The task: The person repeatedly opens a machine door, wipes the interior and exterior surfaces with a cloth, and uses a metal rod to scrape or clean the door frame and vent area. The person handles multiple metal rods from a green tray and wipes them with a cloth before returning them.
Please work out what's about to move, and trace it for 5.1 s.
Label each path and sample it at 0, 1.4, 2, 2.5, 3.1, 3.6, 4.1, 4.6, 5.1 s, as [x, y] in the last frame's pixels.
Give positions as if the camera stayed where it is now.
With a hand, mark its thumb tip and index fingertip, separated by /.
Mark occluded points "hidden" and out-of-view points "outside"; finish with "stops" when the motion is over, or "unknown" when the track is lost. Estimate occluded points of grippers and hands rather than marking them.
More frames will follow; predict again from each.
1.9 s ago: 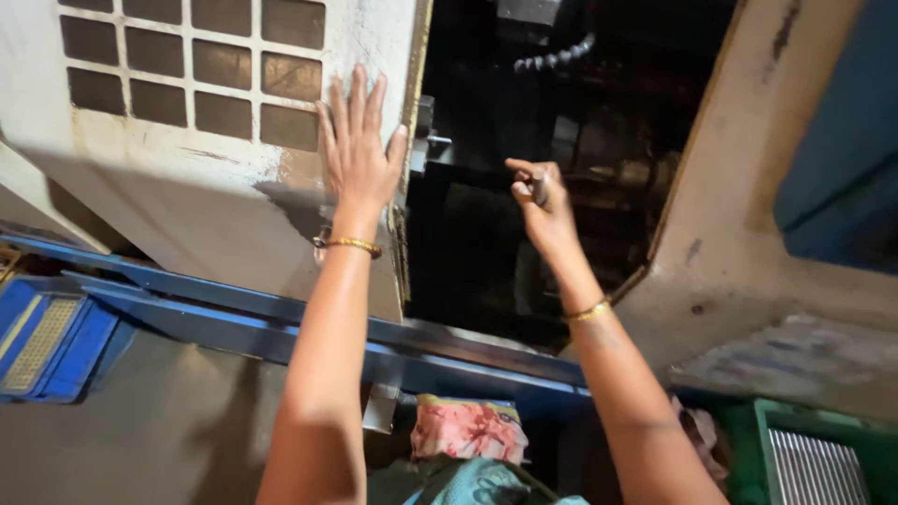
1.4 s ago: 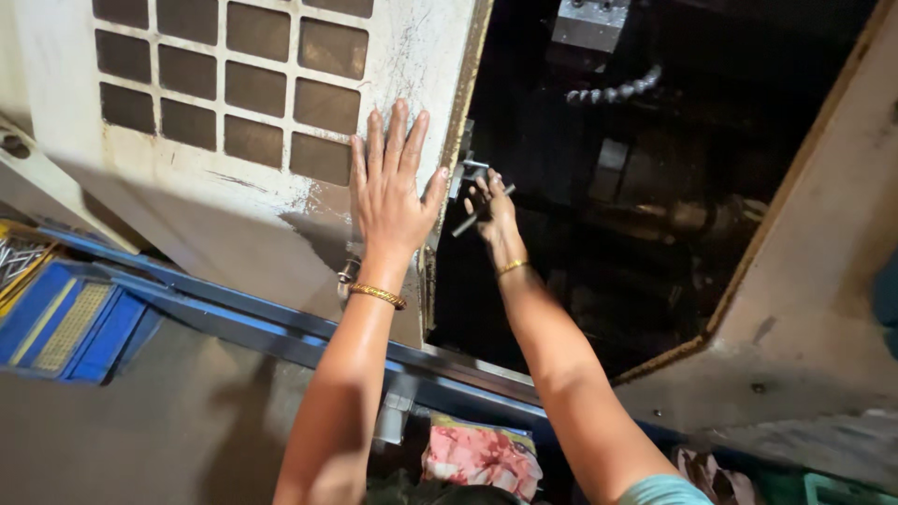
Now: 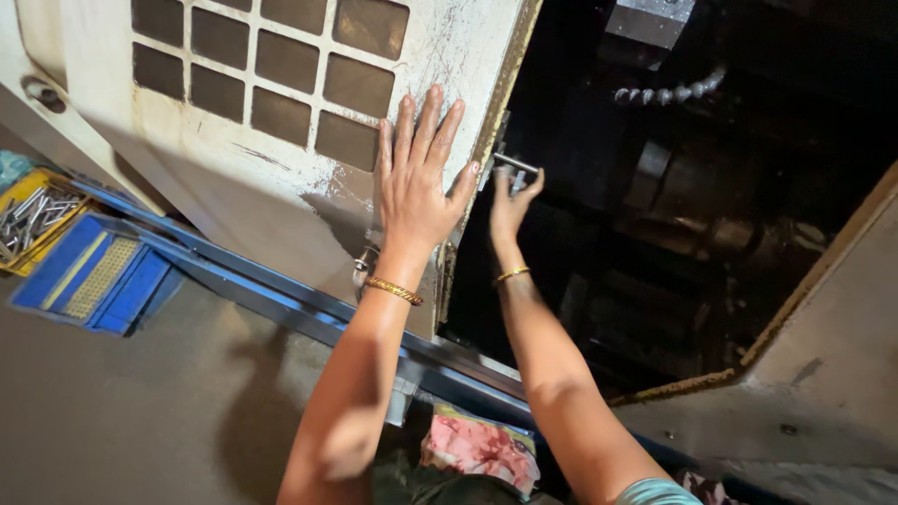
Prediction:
white sliding machine door with window grid: [250, 79] [250, 79] [250, 79] outside outside hidden hidden hidden hidden
steel rod: [514, 161] [504, 131] [476, 127] [476, 127] hidden hidden hidden hidden hidden
steel rod: [518, 182] [492, 161] [563, 274] outside hidden outside [569, 451] [471, 416] [456, 491]
left hand: [473, 165]/[458, 100] [468, 133]/[451, 54] [338, 222]/[334, 169] [340, 266]/[325, 249] [392, 302]/[365, 277] [520, 365]/[505, 345] [560, 423]/[550, 375] [421, 455]/[424, 413] outside
right hand: [503, 160]/[544, 154] [469, 142]/[539, 111] [545, 270]/[551, 250] outside unknown

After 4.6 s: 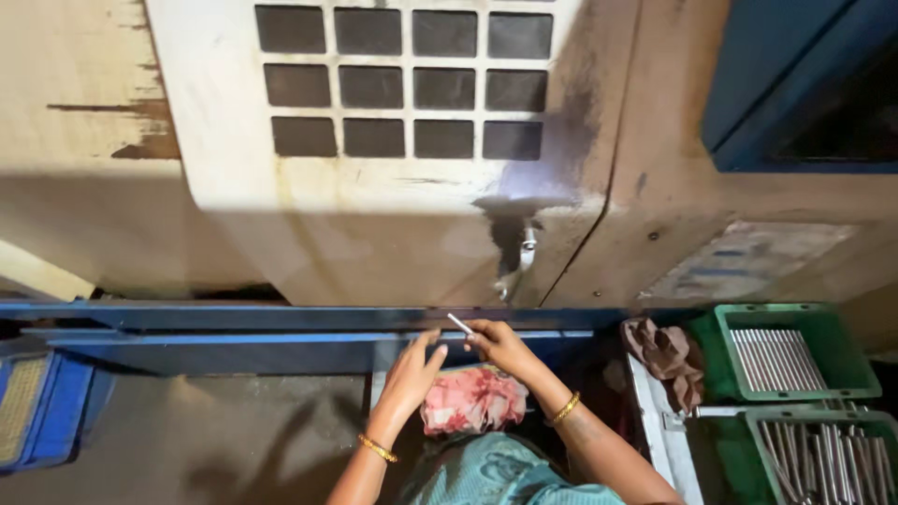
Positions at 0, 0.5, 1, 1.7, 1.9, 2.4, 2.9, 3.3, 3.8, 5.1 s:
steel rod: [467, 330] [472, 349] [488, 349] [511, 349] [535, 350] [665, 370] [808, 394] [835, 363] [812, 377] [805, 381]
left hand: [446, 344]/[438, 325] [478, 365]/[463, 343] [473, 349]/[461, 349] [508, 359]/[506, 343] [549, 359]/[544, 343] [666, 369]/[660, 363] [736, 411]/[754, 390] [696, 415]/[718, 388] [689, 407]/[715, 391] [705, 404]/[734, 392]
right hand: [469, 338]/[461, 327] [468, 355]/[459, 341] [469, 352]/[460, 341] [505, 360]/[496, 345] [530, 367]/[525, 349] [663, 386]/[651, 378] [789, 380]/[794, 370] [848, 362]/[844, 361] [819, 390]/[818, 387] [801, 361]/[841, 370]

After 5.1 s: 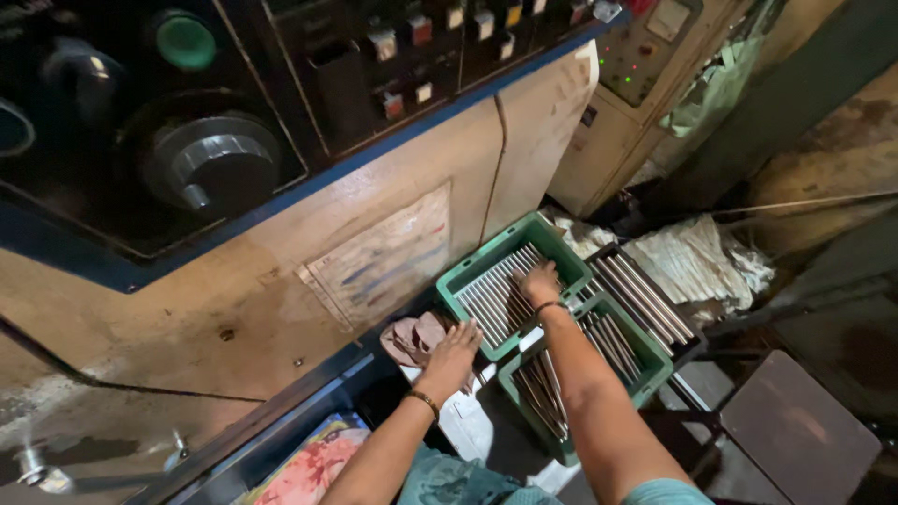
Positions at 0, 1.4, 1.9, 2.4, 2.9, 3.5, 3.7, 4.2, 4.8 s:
steel rod: hidden hidden hidden hidden hidden [581, 372] [576, 360] [269, 391] outside
pinkish-brown cloth: [417, 339] [436, 344] [467, 350] [458, 345] [495, 352] [455, 368] [420, 371] [338, 433] outside
left hand: [466, 353]/[482, 327] [449, 338]/[448, 322] [473, 401]/[477, 380] [485, 367]/[477, 330] [509, 360]/[505, 347] [430, 338]/[459, 334] [398, 349]/[428, 340] [314, 404]/[326, 393] outside
right hand: [515, 266]/[545, 252] [509, 353]/[504, 332] [483, 328]/[471, 321] [487, 341]/[464, 329] [535, 361]/[527, 345] [570, 375]/[577, 381] [573, 356]/[572, 369] [323, 487]/[326, 464] outside

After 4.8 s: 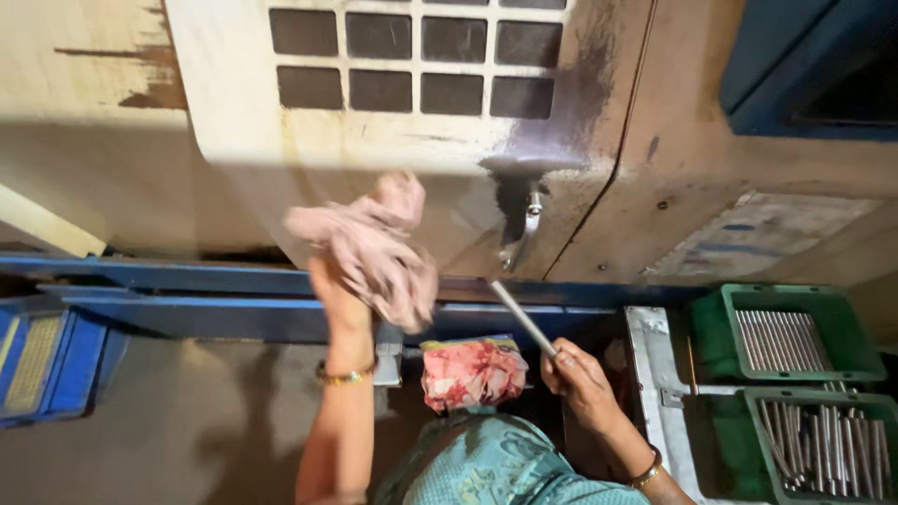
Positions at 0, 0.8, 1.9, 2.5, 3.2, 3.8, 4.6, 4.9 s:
steel rod: [528, 323] [463, 298] [521, 305] [502, 292] [617, 335] [872, 386] [701, 293] [641, 287]
pinkish-brown cloth: [373, 252] [487, 344] [534, 342] [536, 357] [557, 376] [632, 366] [672, 332] [672, 332]
left hand: [343, 241]/[359, 229] [483, 309]/[483, 314] [509, 308]/[527, 305] [529, 321]/[530, 330] [582, 364]/[583, 340] [643, 320]/[654, 336] [684, 300]/[695, 297] [634, 329]/[646, 316]
right hand: [561, 352]/[552, 371] [526, 341]/[525, 346] [558, 337]/[560, 326] [532, 351]/[563, 334] [641, 325]/[634, 319] outside/[897, 383] [723, 286]/[703, 286] [654, 272]/[642, 249]

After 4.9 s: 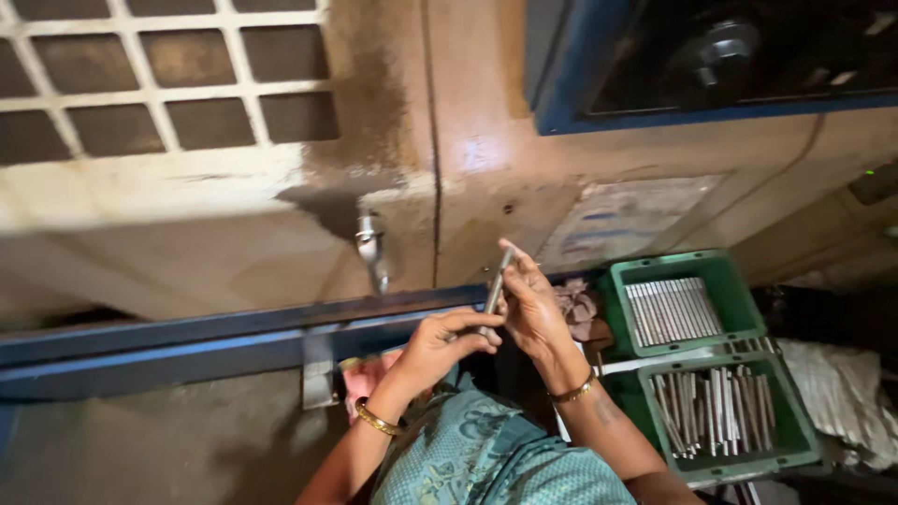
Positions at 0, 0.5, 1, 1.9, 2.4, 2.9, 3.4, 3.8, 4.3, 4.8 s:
steel rod: [495, 289] [404, 319] [347, 337] [313, 332] [369, 237] [306, 88] [316, 107] [343, 100] [326, 89] [337, 81]
left hand: [484, 340]/[498, 322] [400, 391]/[413, 380] [327, 387]/[348, 373] [298, 393]/[301, 398] [252, 236]/[264, 213] [290, 97]/[216, 12] [286, 103]/[275, 61] [300, 118]/[279, 98] [285, 105]/[263, 83] [289, 103]/[258, 62]
right hand: [510, 270]/[502, 245] [414, 291]/[410, 254] [361, 317]/[353, 291] [327, 330]/[353, 262] [369, 230]/[347, 226] [290, 98]/[283, 50] [293, 129]/[303, 79] [334, 110]/[349, 68] [331, 106]/[342, 48] [356, 77]/[362, 59]

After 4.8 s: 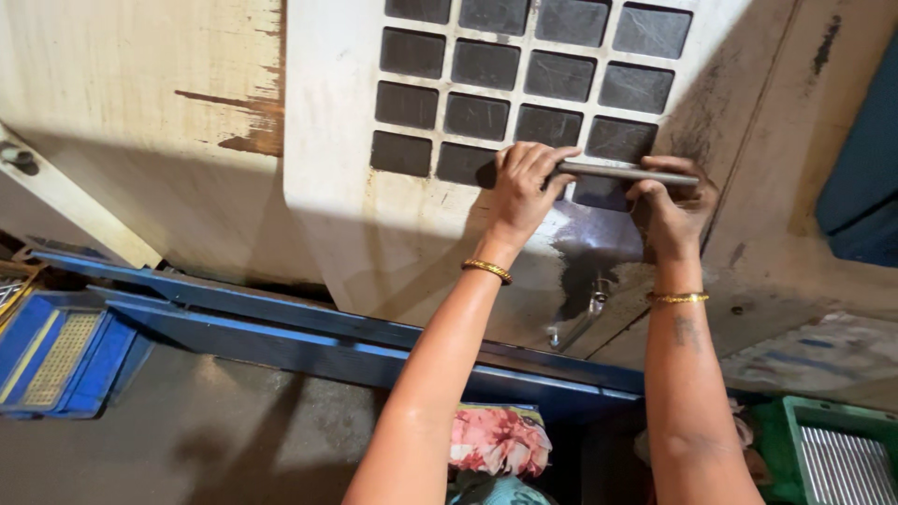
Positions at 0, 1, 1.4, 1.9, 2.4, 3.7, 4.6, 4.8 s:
steel rod: [627, 174] [622, 178] [631, 156] [616, 166] [650, 171] [614, 183] [627, 150] [629, 153]
left hand: [577, 181]/[576, 147] [572, 168]/[560, 153] [548, 159]/[558, 144] [543, 163]/[554, 137] [541, 159]/[553, 142] [547, 152]/[546, 133] [548, 153]/[550, 141] [549, 153]/[550, 142]
right hand: [641, 174]/[650, 161] [649, 185]/[646, 169] [639, 185]/[649, 164] [614, 189]/[624, 172] [677, 172]/[670, 167] [631, 191]/[628, 177] [632, 177]/[638, 164] [635, 174]/[643, 163]

